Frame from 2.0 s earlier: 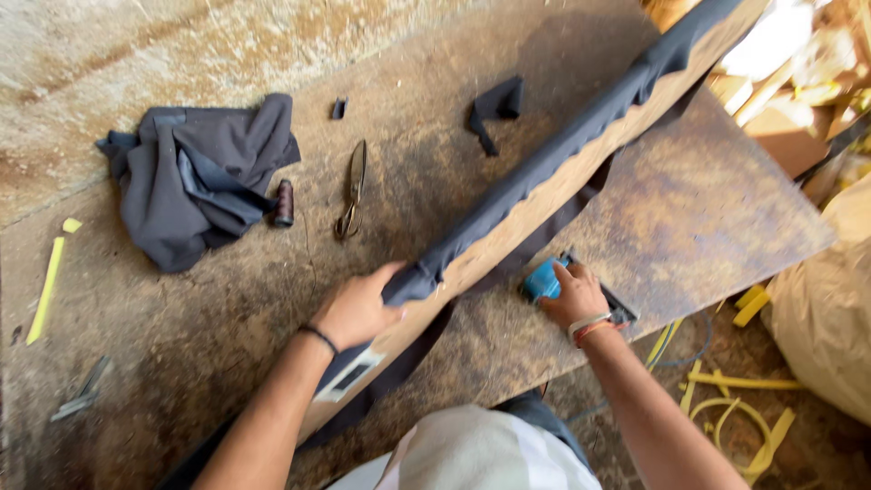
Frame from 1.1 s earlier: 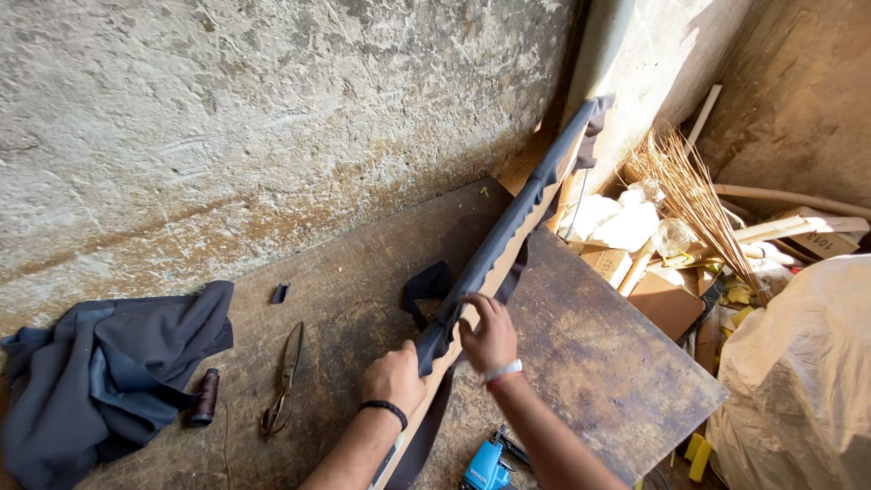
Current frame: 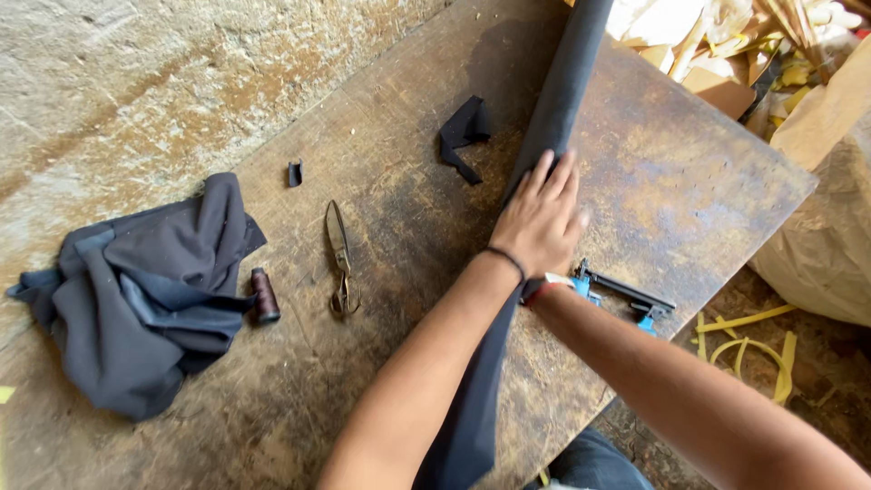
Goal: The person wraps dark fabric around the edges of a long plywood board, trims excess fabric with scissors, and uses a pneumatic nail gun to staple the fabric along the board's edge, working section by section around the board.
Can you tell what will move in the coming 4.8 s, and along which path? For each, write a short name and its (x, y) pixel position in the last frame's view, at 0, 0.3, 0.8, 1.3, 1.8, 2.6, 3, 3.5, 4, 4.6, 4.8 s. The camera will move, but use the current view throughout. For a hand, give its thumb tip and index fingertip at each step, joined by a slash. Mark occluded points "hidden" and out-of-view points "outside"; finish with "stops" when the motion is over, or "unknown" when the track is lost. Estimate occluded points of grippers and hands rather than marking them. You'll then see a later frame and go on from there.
long plywood board with dark fabric: (524, 184) (510, 193) (495, 217) (488, 224) (482, 235) (479, 238) (492, 287) (500, 291) (490, 288) (487, 263) (476, 250)
blue pneumatic nail gun: (615, 297) (615, 297) (606, 298) (570, 192) (554, 220) (589, 258) (587, 285) (587, 285) (587, 285) (584, 266) (568, 259)
left hand: (586, 210)/(567, 153) (491, 240)/(464, 192) (465, 240)/(451, 174) (463, 240)/(447, 178) (455, 246)/(444, 179) (451, 296)/(421, 245) (443, 383)/(446, 321) (450, 370)/(461, 321) (516, 293)/(486, 228) (449, 320)/(437, 244) (439, 314)/(429, 242)
right hand: (559, 221)/(538, 208) (505, 194)/(488, 201) (575, 331)/(587, 284) (540, 228)/(540, 217) (524, 252)/(523, 239) (531, 285)/(537, 260) (508, 278)/(489, 288) (534, 285)/(512, 285) (503, 285)/(484, 292) (565, 287)/(565, 258) (555, 272)/(561, 240)

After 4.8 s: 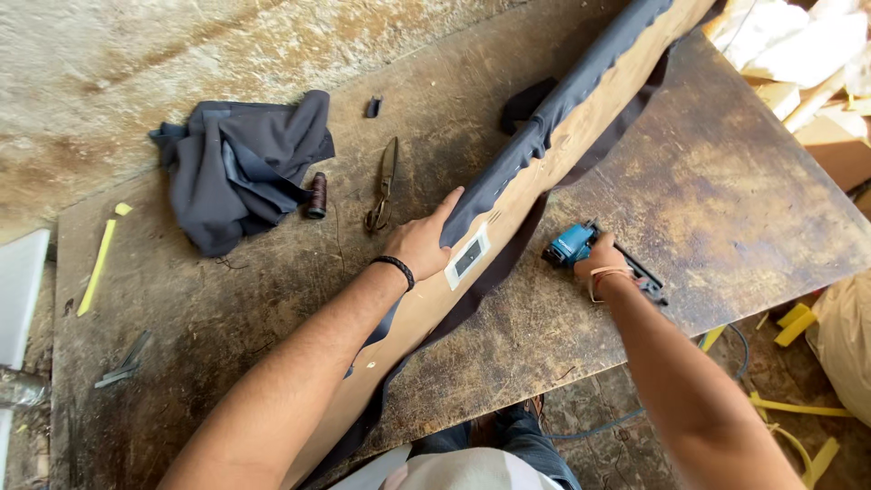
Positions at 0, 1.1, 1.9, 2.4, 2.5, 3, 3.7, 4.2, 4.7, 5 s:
long plywood board with dark fabric: (497, 204) (491, 211) (467, 246) (468, 277) (472, 270) (473, 248) (463, 230) (470, 224) (459, 241) (455, 247)
blue pneumatic nail gun: (592, 255) (485, 269) (556, 311) (556, 311) (556, 311) (556, 311) (521, 279) (456, 295) (430, 329) (416, 354)
left hand: (446, 250)/(457, 184) (441, 270)/(450, 181) (407, 343)/(408, 286) (391, 334)/(422, 299) (412, 334)/(430, 289) (419, 313)/(422, 255) (391, 296)/(398, 231) (393, 295)/(403, 230) (398, 319)/(400, 242) (360, 340)/(370, 275)
right hand: (579, 269)/(597, 242) (475, 290)/(483, 271) (451, 286)/(434, 306) (486, 300)/(473, 297) (490, 307)/(473, 307) (463, 277)/(452, 287) (509, 306)/(529, 292) (452, 312)/(469, 293) (426, 346)/(441, 328) (413, 368)/(428, 354)

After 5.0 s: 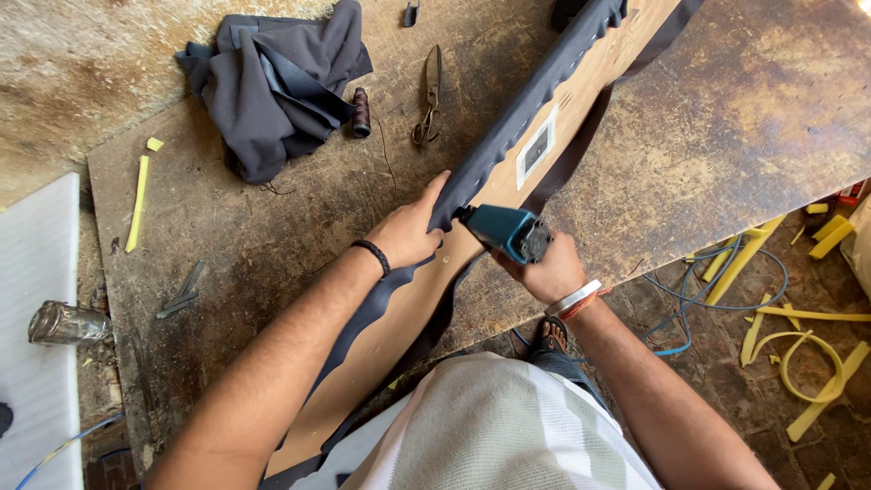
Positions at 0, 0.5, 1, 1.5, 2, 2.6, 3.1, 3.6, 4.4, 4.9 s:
long plywood board with dark fabric: (533, 129) (529, 137) (531, 137) (550, 118) (570, 116) (562, 91) (546, 128) (555, 152) (567, 107) (578, 92)
blue pneumatic nail gun: (508, 233) (487, 254) (507, 253) (599, 240) (620, 243) (614, 249) (614, 249) (614, 249) (614, 249) (565, 237)
left hand: (434, 237)/(439, 169) (432, 253)/(439, 169) (413, 267)/(416, 211) (419, 277)/(419, 224) (444, 248)/(449, 205) (428, 229)/(426, 178) (439, 265)/(439, 216) (467, 220)/(494, 194) (473, 211)/(484, 142) (457, 207)/(471, 136)
right hand: (495, 257)/(506, 247) (479, 276)/(494, 271) (498, 280)/(517, 279) (584, 265)/(596, 234) (555, 239)/(563, 224) (481, 204)/(485, 191) (508, 192)/(496, 197) (556, 199)/(537, 195) (505, 216)/(516, 230) (563, 260)/(582, 227)

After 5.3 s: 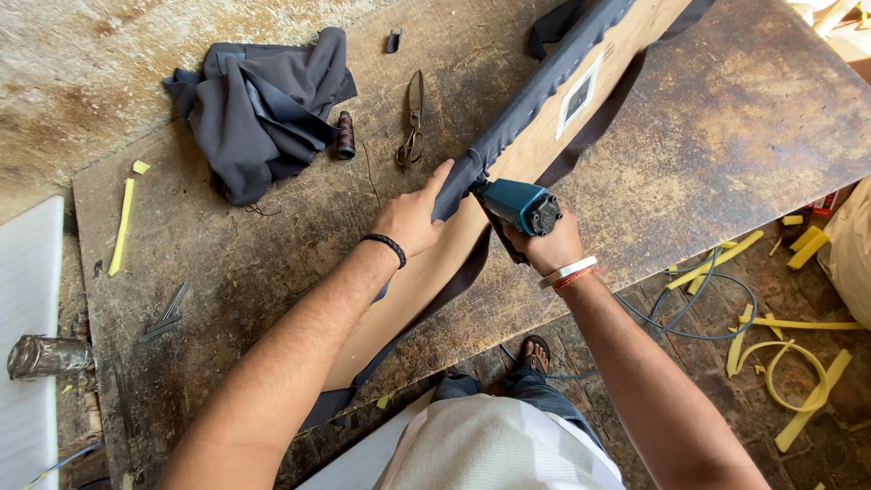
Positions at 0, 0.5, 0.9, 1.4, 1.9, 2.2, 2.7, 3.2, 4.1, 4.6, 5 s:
long plywood board with dark fabric: (551, 122) (546, 127) (541, 131) (507, 147) (455, 221) (463, 246) (493, 210) (494, 185) (503, 160) (505, 167) (475, 204)
blue pneumatic nail gun: (520, 208) (487, 242) (499, 241) (563, 270) (563, 270) (563, 270) (563, 270) (563, 270) (459, 273) (438, 295) (418, 322)
left hand: (439, 224)/(447, 157) (434, 242)/(441, 160) (431, 259)/(426, 179) (358, 310)/(346, 273) (360, 359)/(380, 296) (353, 363)/(381, 321) (462, 274)/(468, 219) (407, 287)/(418, 222) (391, 271)/(397, 206) (396, 276)/(400, 206) (347, 323)/(351, 265)
right hand: (507, 231)/(517, 207) (478, 264)/(488, 251) (494, 266)/(510, 260) (467, 266)/(469, 257) (462, 263)/(444, 271) (491, 284)/(472, 280) (477, 287)/(461, 283) (440, 254)/(437, 268) (461, 292)/(464, 262) (440, 309)/(449, 287) (425, 333)/(430, 306)

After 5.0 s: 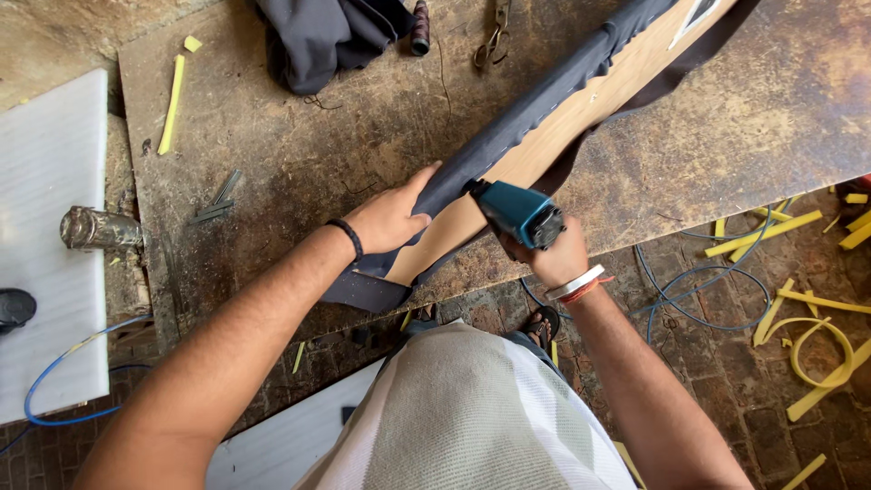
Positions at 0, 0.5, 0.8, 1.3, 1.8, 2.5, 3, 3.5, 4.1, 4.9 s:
long plywood board with dark fabric: (585, 102) (562, 116) (545, 131) (538, 137) (595, 99) outside outside outside (682, 28) (679, 48)
blue pneumatic nail gun: (520, 215) (479, 247) (451, 268) (443, 284) (557, 272) (674, 241) (745, 171) (852, 111) outside outside
left hand: (420, 222)/(429, 162) (432, 211)/(438, 152) (427, 196)/(437, 156) (430, 198)/(438, 159) (430, 229)/(428, 174) (570, 133)/(581, 43) (699, 31)/outside outside (567, 117)/(534, 84) outside
right hand: (506, 239)/(513, 214) (467, 268)/(472, 250) (447, 284)/(464, 281) (439, 302)/(455, 297) (536, 292)/(555, 288) (647, 277)/(666, 232) (711, 215)/(735, 174) (789, 151)/(806, 108) outside (666, 54)/(669, 12)

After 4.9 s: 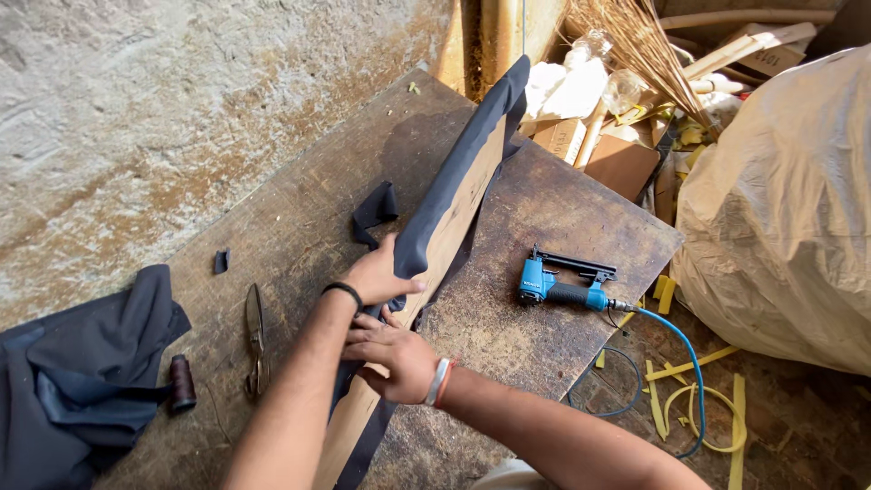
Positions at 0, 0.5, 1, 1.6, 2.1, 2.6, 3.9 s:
long plywood board with dark fabric: (381, 347) (404, 315) (429, 282) (428, 296) (427, 296) (428, 287) (412, 299)
blue pneumatic nail gun: (563, 282) (563, 282) (563, 282) (563, 282) (563, 282) (532, 251) (504, 211)
left hand: (414, 281)/(395, 237) (407, 331)/(398, 276) (450, 191)/(471, 178) (468, 186)/(466, 175) (461, 198)/(459, 143) (458, 195)/(456, 140) (434, 233)/(419, 180)
right hand: (362, 375)/(342, 354) (488, 193)/(483, 206) (509, 170)/(497, 184) (503, 180)/(493, 192) (471, 211)/(475, 225) (531, 285)/(537, 265) (489, 243)/(495, 242)

